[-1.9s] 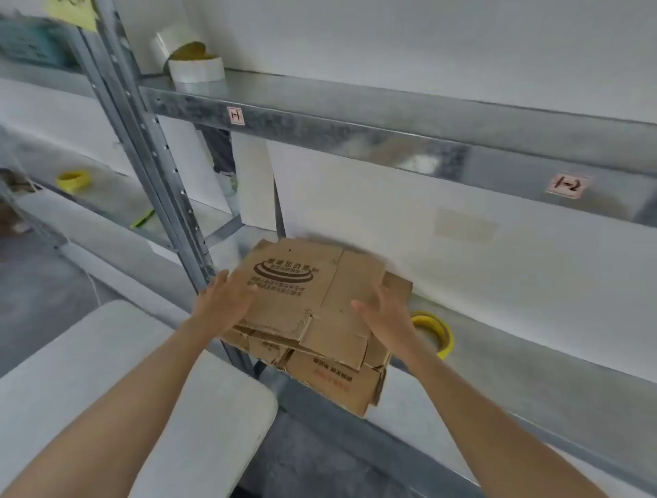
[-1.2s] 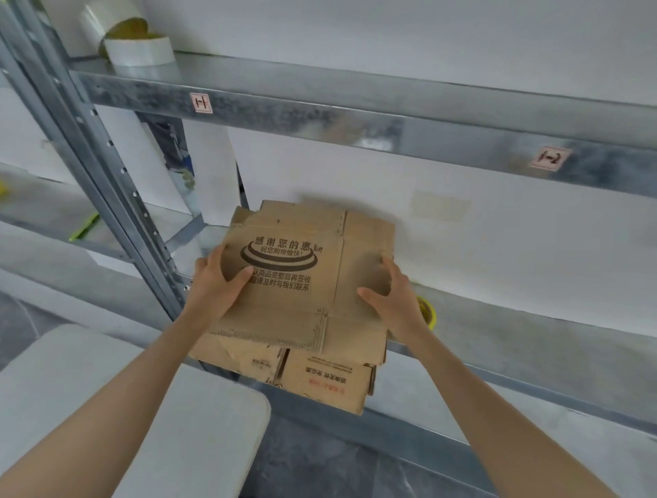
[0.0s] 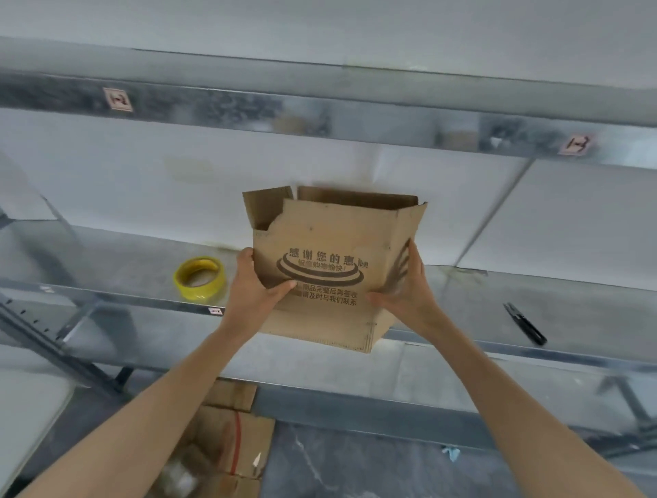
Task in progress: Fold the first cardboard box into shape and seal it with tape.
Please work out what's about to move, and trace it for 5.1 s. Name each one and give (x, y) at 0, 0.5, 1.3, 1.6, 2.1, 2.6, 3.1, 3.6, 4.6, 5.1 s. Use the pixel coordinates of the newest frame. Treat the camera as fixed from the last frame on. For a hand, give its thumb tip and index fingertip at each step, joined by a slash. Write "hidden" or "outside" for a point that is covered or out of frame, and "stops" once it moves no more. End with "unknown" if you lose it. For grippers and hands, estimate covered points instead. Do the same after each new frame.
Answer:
brown cardboard box with black print: (328, 269) (345, 264) (348, 267) (348, 266) (351, 266) (352, 273) stops
yellow tape roll: (200, 279) (200, 279) (200, 279) (200, 279) (200, 279) (200, 279) (200, 279) (199, 274) (321, 206) (318, 209)
left hand: (295, 282)/(261, 253) (315, 272)/(289, 231) (316, 253)/(309, 224) (313, 239)/(316, 233) (324, 237)/(305, 180) (322, 236)/(329, 221) (321, 232)/(328, 221) (216, 294)/(212, 286) (340, 213)/(327, 222) (333, 224)/(337, 226)
right hand: (363, 296)/(398, 236) (373, 284)/(399, 236) (397, 268)/(390, 253) (401, 247)/(394, 245) (406, 247)/(430, 214) (409, 249)/(404, 230) (336, 236)/(335, 226) (331, 234)/(331, 219) (340, 225)/(334, 220) (347, 221)/(343, 225)

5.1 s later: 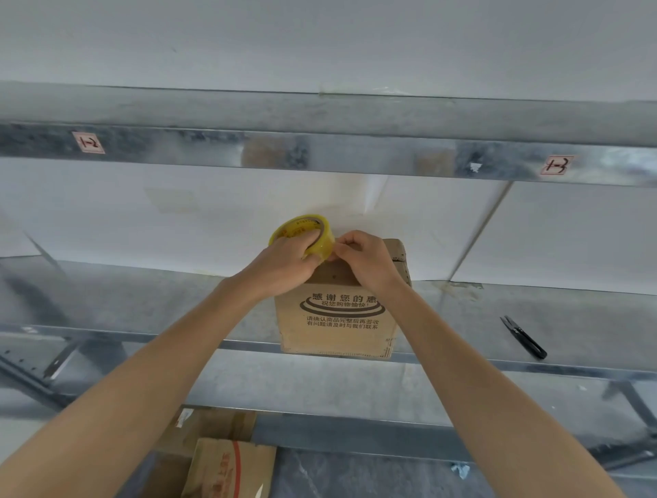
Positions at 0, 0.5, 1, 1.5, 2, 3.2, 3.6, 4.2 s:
yellow tape roll: (303, 237) (304, 239) (308, 240) (315, 242) (317, 243) (318, 238) (321, 245) (330, 247)
left hand: (320, 251)/(325, 252) (321, 251)/(326, 237) (328, 247)/(331, 231) (332, 249)/(333, 233) (330, 247)/(307, 257) (315, 207)/(294, 229) (334, 207)/(316, 230) (342, 217)/(324, 231)
right hand: (334, 246)/(330, 250) (336, 249)/(342, 242) (347, 252)/(355, 242) (342, 248)/(344, 247) (367, 242)/(369, 239) (416, 247)/(414, 241) (419, 246)/(418, 243) (427, 257)/(432, 258)

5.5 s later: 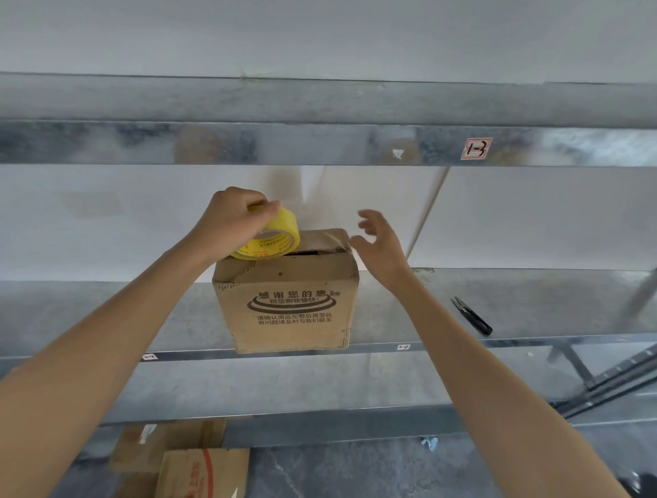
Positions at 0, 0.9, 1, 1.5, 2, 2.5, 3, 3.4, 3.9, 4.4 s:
brown cardboard box with black print: (288, 292) (287, 292) (285, 291) (281, 293) (279, 292) (282, 289) (287, 291) (305, 287) (324, 289) (333, 289)
yellow tape roll: (267, 233) (207, 236) (197, 238) (191, 237) (185, 268) (187, 275) (178, 283) (212, 310) (262, 346) (292, 359)
left hand: (278, 198)/(257, 227) (227, 197)/(187, 224) (220, 201)/(185, 228) (215, 207)/(180, 229) (220, 235)/(182, 255) (219, 236)/(184, 262) (195, 265)/(190, 273) (237, 281)/(233, 292) (283, 308)/(282, 306) (311, 320)/(307, 321)
right hand: (350, 234)/(359, 211) (277, 282)/(299, 229) (276, 283)/(299, 232) (271, 285)/(297, 241) (271, 285)/(297, 238) (265, 280)/(277, 231) (198, 301)/(254, 254) (248, 296)/(276, 257) (292, 326)/(309, 266) (323, 329)/(332, 265)

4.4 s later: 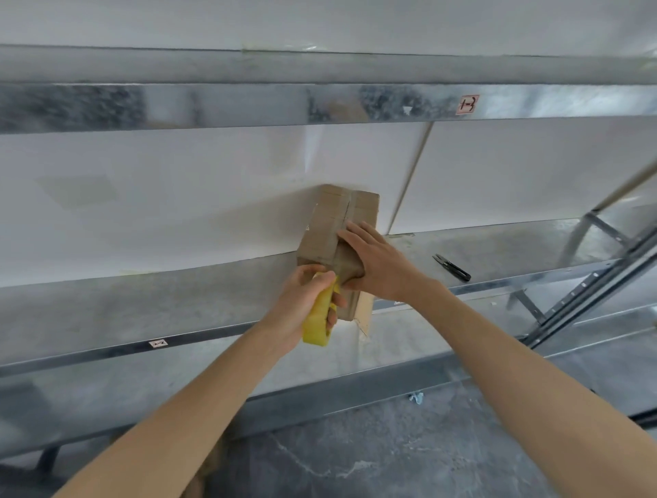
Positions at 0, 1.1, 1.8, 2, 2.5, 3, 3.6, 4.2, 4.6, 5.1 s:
brown cardboard box with black print: (339, 252) (358, 243) (358, 243) (358, 243) (358, 243) (358, 243) (358, 243) (358, 243) (365, 241) (404, 240)
yellow tape roll: (320, 309) (370, 326) (387, 317) (389, 318) (388, 319) (388, 319) (387, 318) (388, 318) (376, 337) (381, 316)
small black snips: (452, 268) (452, 268) (448, 262) (439, 255) (425, 278) (413, 282) (443, 267) (492, 261) stops
left hand: (333, 273)/(328, 275) (369, 290)/(376, 293) (379, 286)/(387, 286) (381, 285)/(390, 285) (383, 294)/(394, 291) (382, 294)/(396, 292) (379, 293)/(393, 290) (381, 292)/(393, 290) (372, 310)/(389, 309) (388, 295)/(395, 285)
right hand: (340, 284)/(339, 227) (398, 283)/(393, 228) (449, 263)/(457, 261) (435, 260)/(441, 273) (418, 285)/(413, 285) (400, 284)/(398, 287) (435, 275)/(434, 273) (385, 245)/(376, 224) (368, 279)/(368, 236) (393, 262)/(375, 230)

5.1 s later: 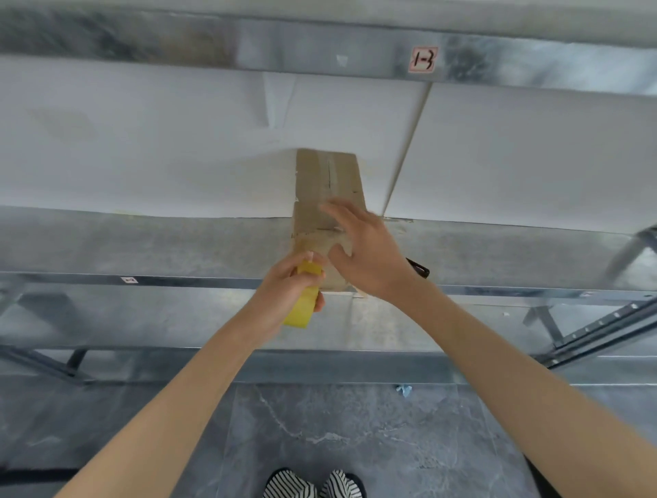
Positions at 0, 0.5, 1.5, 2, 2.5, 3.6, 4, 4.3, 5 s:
brown cardboard box with black print: (328, 214) (328, 214) (328, 214) (328, 214) (328, 214) (320, 215) (315, 216) (324, 211) (323, 211)
yellow tape roll: (304, 295) (297, 294) (256, 251) (250, 224) (281, 234) (343, 275) (336, 281) (347, 275) (356, 272)
small black snips: (418, 268) (418, 268) (418, 268) (418, 268) (418, 268) (418, 268) (418, 268) (418, 268) (409, 258)
left hand: (319, 275)/(328, 266) (320, 272)/(324, 246) (255, 236)/(235, 262) (267, 209)/(239, 226) (295, 224)/(272, 234) (359, 256)/(348, 256) (352, 256)/(355, 250) (358, 247)/(367, 252) (364, 239)/(372, 247)
right hand: (329, 241)/(319, 203) (313, 249)/(317, 253) (391, 221)/(392, 224) (392, 232)/(391, 232) (368, 243)/(379, 234) (354, 233)/(351, 179) (356, 228)/(340, 182) (368, 221)/(356, 179) (403, 265)/(411, 259)

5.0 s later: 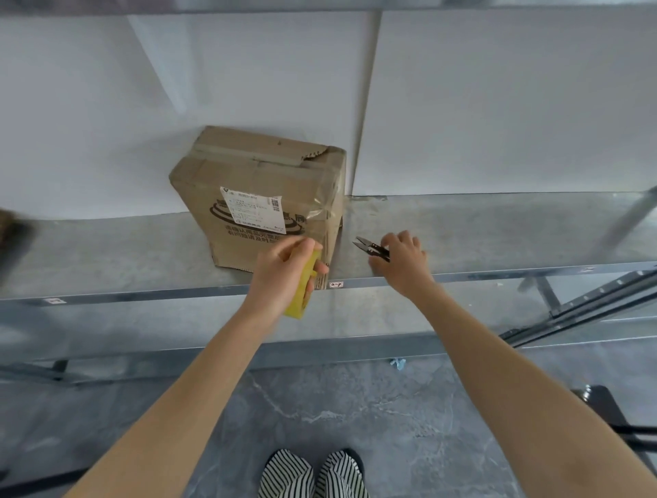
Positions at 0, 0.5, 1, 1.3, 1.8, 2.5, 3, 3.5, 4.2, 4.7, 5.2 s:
brown cardboard box with black print: (265, 203) (265, 203) (265, 203) (265, 203) (265, 203) (267, 205) (259, 211) (258, 216) (227, 219) (238, 220) (241, 217)
yellow tape roll: (303, 281) (301, 284) (297, 286) (298, 286) (287, 270) (255, 266) (181, 277) (126, 266) (98, 275) stops
small black snips: (376, 249) (379, 224) (336, 252) (332, 252) (374, 245) (373, 251) stops
left hand: (310, 239)/(321, 248) (310, 239)/(322, 248) (309, 249)/(322, 248) (310, 249)/(324, 251) (312, 260)/(309, 264) (280, 247)/(291, 269) (213, 283)/(203, 235) (142, 289)/(156, 247) (213, 240)/(198, 204) (216, 217)/(199, 193) (201, 214)/(189, 181)
right hand: (372, 256)/(383, 247) (381, 228)/(380, 230) (341, 242)/(336, 257) (341, 246)/(336, 258) (374, 248)/(379, 248) (317, 152)/(312, 138) (291, 173)/(291, 160) (295, 181)/(295, 161) (257, 201)/(273, 174) (237, 222)/(249, 192) (272, 205)/(257, 187)

